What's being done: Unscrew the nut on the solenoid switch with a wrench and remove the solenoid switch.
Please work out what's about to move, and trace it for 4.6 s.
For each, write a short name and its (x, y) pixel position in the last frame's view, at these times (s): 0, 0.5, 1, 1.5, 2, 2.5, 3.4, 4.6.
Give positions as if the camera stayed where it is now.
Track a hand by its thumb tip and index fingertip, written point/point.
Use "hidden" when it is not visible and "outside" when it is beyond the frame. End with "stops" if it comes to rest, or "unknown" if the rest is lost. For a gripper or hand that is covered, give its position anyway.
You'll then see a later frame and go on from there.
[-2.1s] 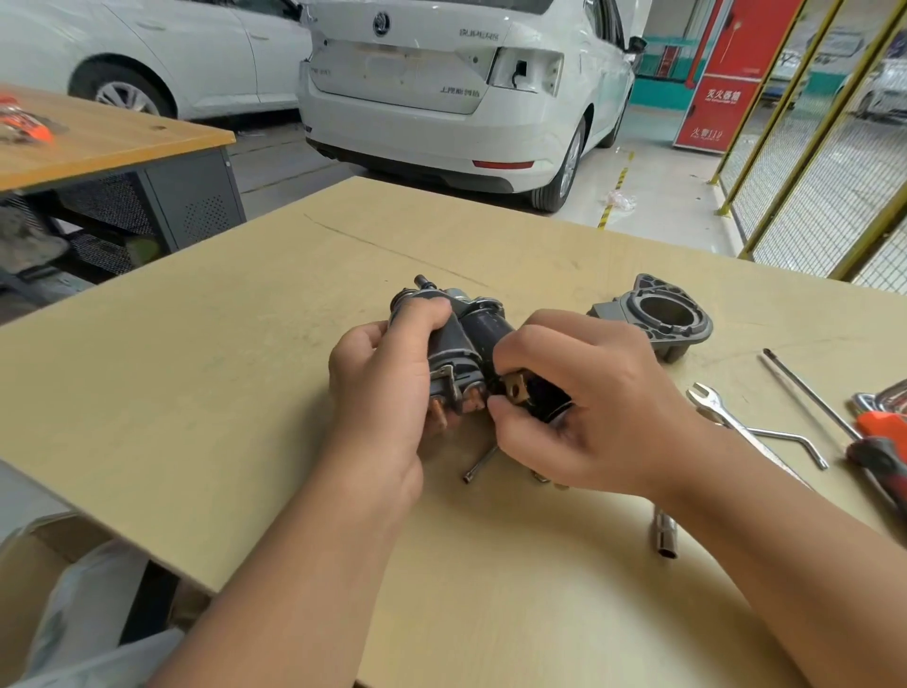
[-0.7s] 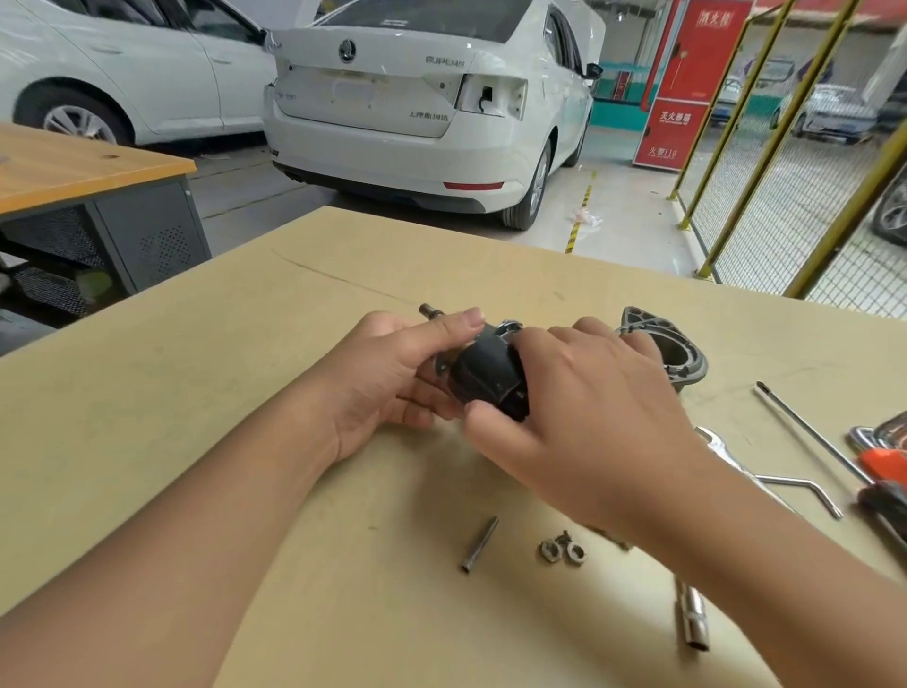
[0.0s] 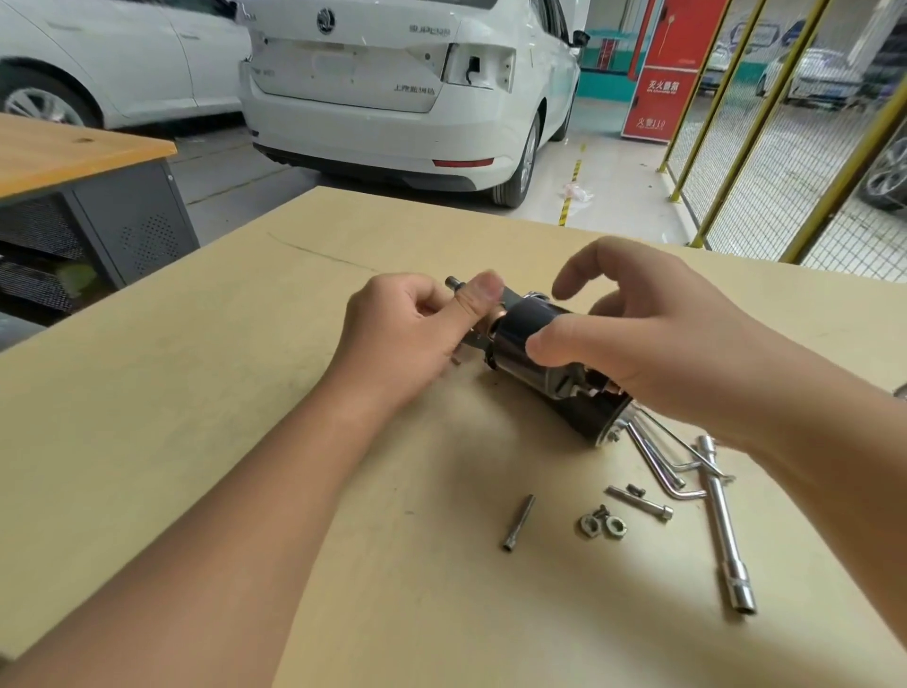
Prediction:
black cylindrical starter motor body: (584, 407) (570, 395) (586, 374) (594, 365) (607, 383) (535, 359) (508, 298) (491, 305)
black solenoid switch: (536, 348) (561, 344) (598, 312) (616, 300) (597, 333) (574, 325) (569, 342) (557, 386)
pinion drive shaft with mounting plate: (473, 306) (471, 315) (490, 303) (492, 306) (503, 328) (476, 308) (438, 279) (454, 292)
small metal pin: (456, 360) (456, 360) (485, 361) (485, 388) (485, 420) stops
copper-colored plunger: (492, 318) (495, 324) (520, 291) (523, 291) (524, 320) (502, 296) hidden (443, 298)
left hand: (493, 261)/(464, 330) (414, 333)/(430, 317) (503, 367)/(496, 333) (485, 405)/(493, 404) (535, 342)/(543, 296) (500, 316)/(501, 285) (459, 289)/(449, 263) (449, 256)/(411, 280)
right hand: (536, 347)/(545, 296) (557, 346)/(602, 294) (604, 292)/(653, 260) (617, 276)/(665, 270) (595, 333)/(616, 283) (566, 358)/(595, 297) (543, 376)/(594, 320) (460, 322)/(495, 313)

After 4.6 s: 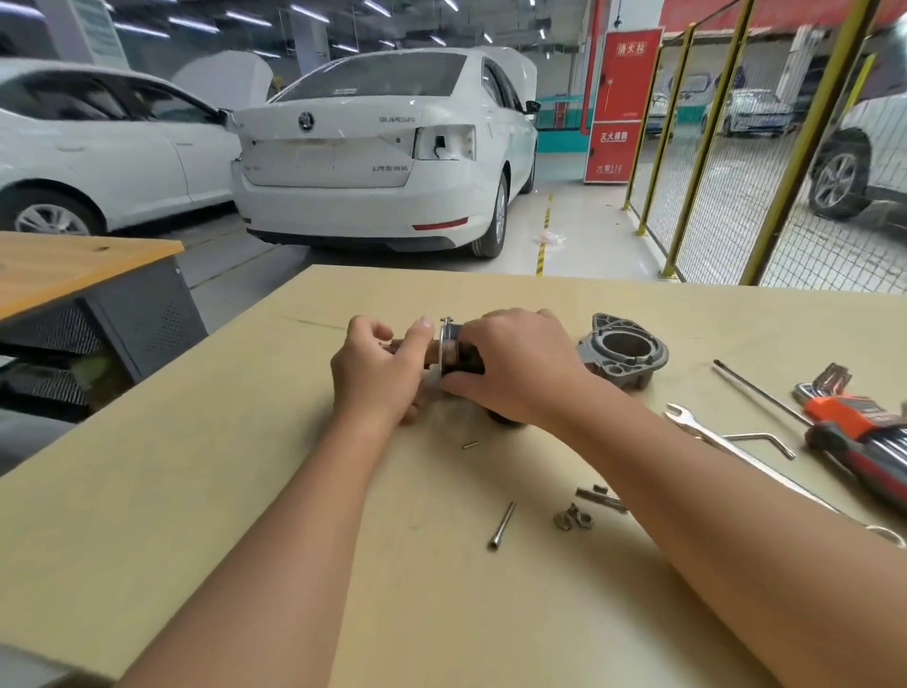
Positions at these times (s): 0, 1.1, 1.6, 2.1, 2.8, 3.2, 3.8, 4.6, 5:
black cylindrical starter motor body: (465, 352) (474, 354) (485, 349) (491, 353) (490, 326) (485, 330) (495, 325) (481, 324) (493, 320)
black solenoid switch: (503, 417) (503, 417) (503, 417) (503, 417) (507, 392) (502, 396) (502, 398) (495, 401) (493, 394)
pinion drive shaft with mounting plate: (434, 345) (427, 348) (432, 349) (426, 355) (430, 314) (426, 306) (438, 306) (421, 311) (444, 312)
coil spring: hidden (511, 350) (539, 406) (559, 427) stops
copper-colored plunger: (425, 350) (426, 347) (430, 356) (436, 394) (450, 387) (447, 385) (441, 391) (433, 400) hidden
left hand: (426, 317)/(397, 339) (418, 311)/(418, 329) (430, 336)/(389, 326) (427, 321)/(410, 328) (457, 311)/(448, 293) (453, 297)/(437, 284) (485, 356)/(455, 316) (489, 339)/(456, 322) (499, 346)/(441, 288)
right hand: (441, 369)/(469, 358) (490, 367)/(507, 326) (512, 443)/(526, 396) (552, 310)/(541, 294) (465, 369)/(455, 318) (457, 364)/(449, 315) (463, 353)/(469, 323) (453, 371)/(437, 312) (453, 348)/(453, 298)

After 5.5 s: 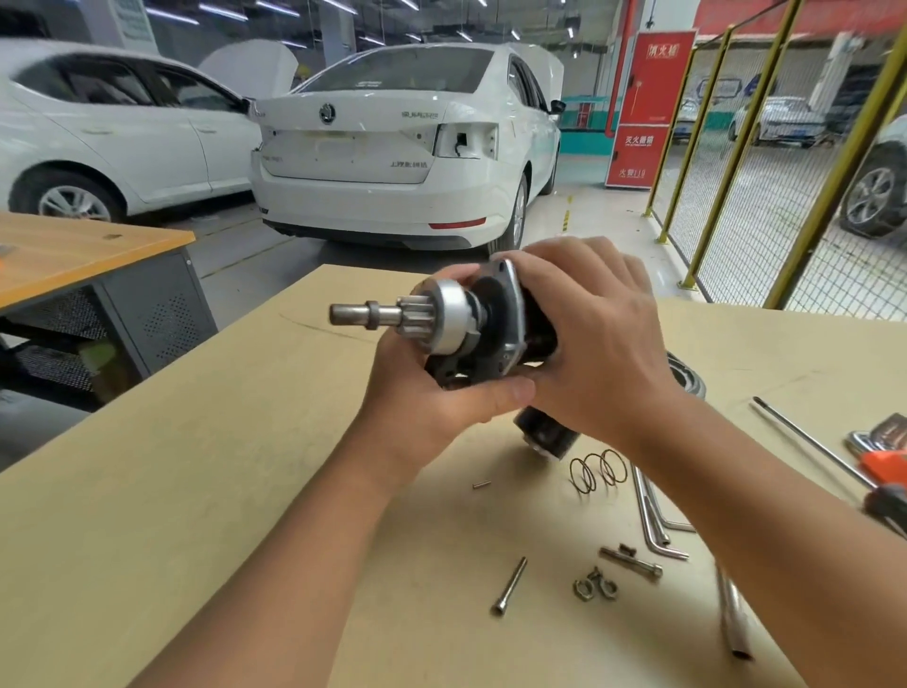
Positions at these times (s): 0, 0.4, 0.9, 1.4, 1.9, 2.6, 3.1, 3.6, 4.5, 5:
black cylindrical starter motor body: (536, 323) (551, 345) (532, 353) (509, 356) (476, 366) (476, 388) (493, 384) (503, 415) (476, 402) (478, 382)
black solenoid switch: (547, 431) (590, 490) (571, 483) (552, 473) (543, 456) (550, 462) (553, 454) (571, 427) (518, 463) (544, 411)
pinion drive shaft with mounting plate: (442, 316) (445, 329) (405, 340) (398, 362) (376, 366) (392, 375) (385, 375) (377, 376) (336, 367) (329, 373)
copper-colored plunger: hidden hidden hidden (451, 430) (437, 432) (422, 435) (422, 442) (412, 440) (393, 436) (414, 436)
black shift fork: (445, 369) (458, 379) hidden hidden hidden hidden (395, 436) hidden hidden hidden
left hand: (528, 385)/(492, 288) (524, 410)/(526, 341) (489, 416)/(479, 371) (470, 398)/(450, 394) (448, 395)/(428, 392) (420, 385)/(384, 405) (519, 419)/(547, 405) (520, 397)/(532, 394) (494, 395)/(513, 394) (490, 373)/(493, 359)
right hand: (488, 340)/(498, 265) (533, 396)/(516, 281) (582, 410)/(581, 356) (576, 411)/(559, 371) (511, 478)/(541, 406) (527, 468)/(533, 402) (541, 468)/(549, 416) (547, 456)/(558, 382) (515, 471)/(517, 387) (534, 422)/(577, 375)

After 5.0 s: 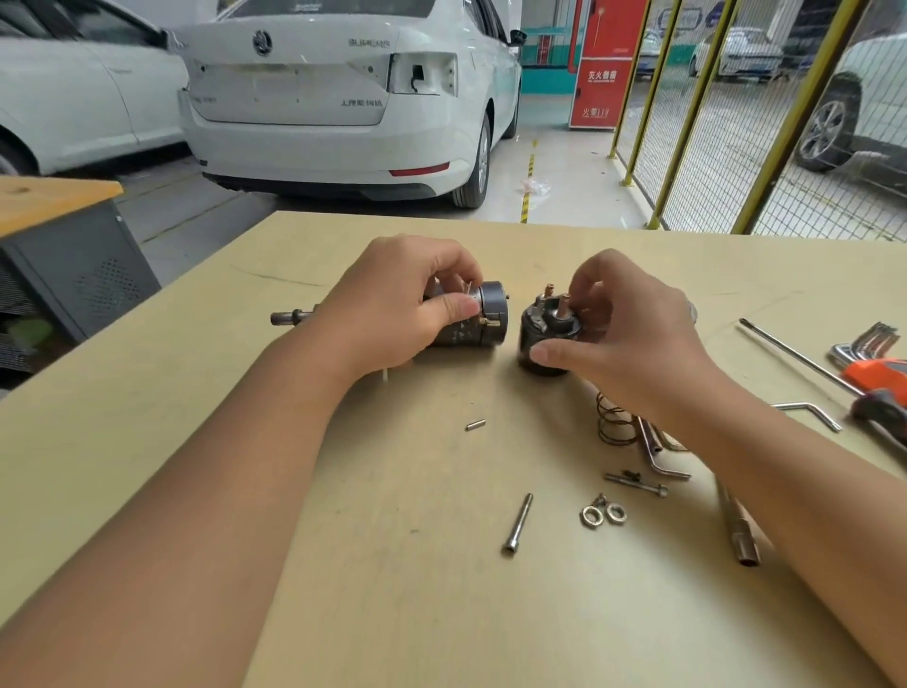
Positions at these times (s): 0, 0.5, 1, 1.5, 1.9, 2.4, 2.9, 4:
black cylindrical starter motor body: (465, 318) (448, 312) (419, 267) (434, 256) (466, 278) (476, 308) (467, 305) (480, 365)
black solenoid switch: (547, 336) (576, 311) stops
pinion drive shaft with mounting plate: (296, 318) (388, 305) (381, 395) (404, 409) (434, 425) (419, 390) hidden (425, 442)
copper-colored plunger: (400, 380) (420, 380) (427, 329) (467, 380) (488, 379) (483, 357) (464, 364) (475, 324)
black shift fork: hidden (385, 372) (401, 364) (439, 393) (458, 392) (456, 379) (446, 378) (423, 295)
left hand: (478, 307)/(480, 291) (440, 327)/(408, 321) (401, 289)/(423, 335) (362, 268)/(434, 320) (439, 284)/(472, 330) (495, 416)/(447, 316) (476, 385)/(441, 363) (426, 298)/(427, 276)
right hand: (528, 356)/(571, 303) (538, 353)/(542, 353) (424, 388)/(433, 314) (473, 356)/(467, 348) (508, 338)/(499, 353) (505, 312)/(509, 351) (479, 311)/(487, 355) (475, 392)/(493, 298)

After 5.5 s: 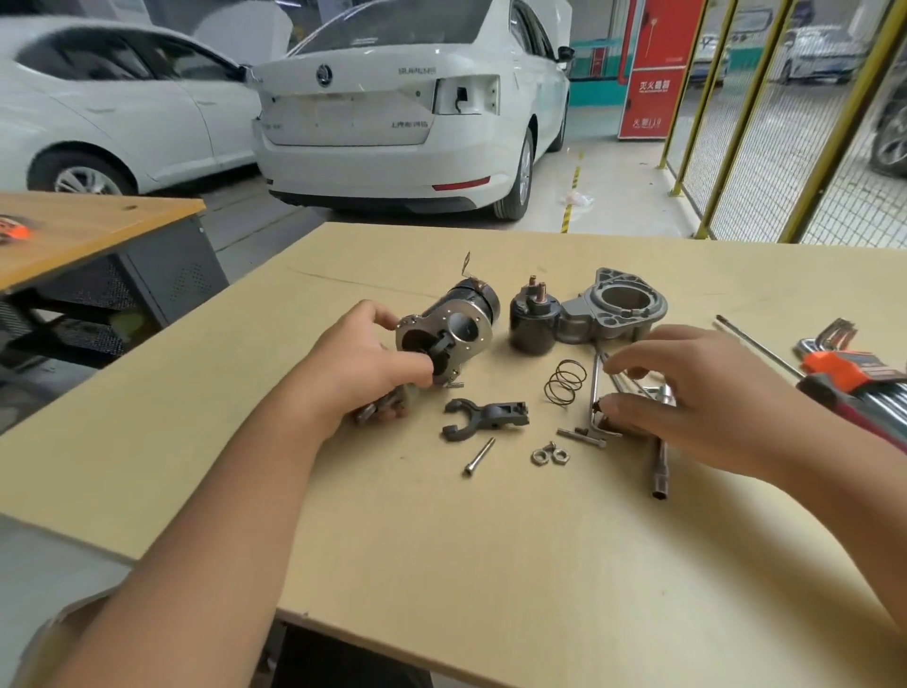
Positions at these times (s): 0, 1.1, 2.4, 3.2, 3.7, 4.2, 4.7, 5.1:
black cylindrical starter motor body: (468, 308) (379, 325) (391, 302) (408, 304) (411, 331) (426, 337) stops
pinion drive shaft with mounting plate: (402, 380) (339, 332) (299, 376) (349, 349) (301, 322) (327, 328) (335, 346) (333, 368)
left hand: (429, 381)/(403, 330) (340, 339)/(328, 337) (302, 401)/(300, 420) (327, 367)/(343, 361) (284, 355)/(295, 340) (300, 349)/(318, 340) (335, 379)/(346, 366) (356, 399)/(367, 402)
right hand: (606, 404)/(601, 373) (391, 344)/(365, 314) (360, 265)/(397, 282) (358, 309)/(386, 215) (365, 351)/(393, 275) (416, 338)/(427, 296) (500, 267)/(507, 278) (706, 368)/(733, 392)

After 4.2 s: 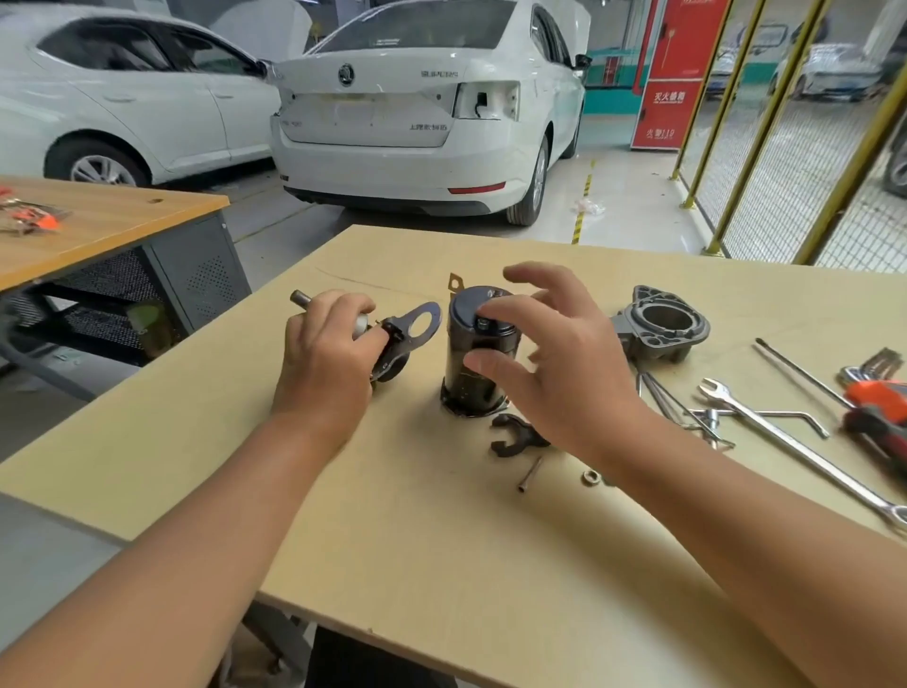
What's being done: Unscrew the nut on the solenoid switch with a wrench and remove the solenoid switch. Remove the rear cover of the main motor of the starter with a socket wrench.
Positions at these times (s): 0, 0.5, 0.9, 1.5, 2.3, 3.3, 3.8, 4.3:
black cylindrical starter motor body: (479, 352) (479, 352) (479, 352) (480, 342) (686, 438) (730, 461) (738, 461) (700, 456)
pinion drive shaft with mounting plate: (371, 336) (380, 355) (380, 377) (378, 395) stops
L-shaped socket wrench: (710, 426) (710, 426) (710, 426) (744, 486) (885, 412) outside outside (844, 430)
left hand: (345, 356)/(363, 348) (382, 388)/(390, 375) (406, 410)/(411, 412) (521, 373)/(449, 286) (777, 464)/(696, 378) (826, 508)/(729, 397) (844, 515)/(739, 401) (818, 500)/(690, 397)
right hand: (473, 354)/(486, 312) (571, 290)/(573, 300) (763, 397)/(790, 422) (703, 422)/(700, 398) (823, 356)/(846, 341) outside/(854, 379) (803, 292)/(785, 265) (888, 125)/outside

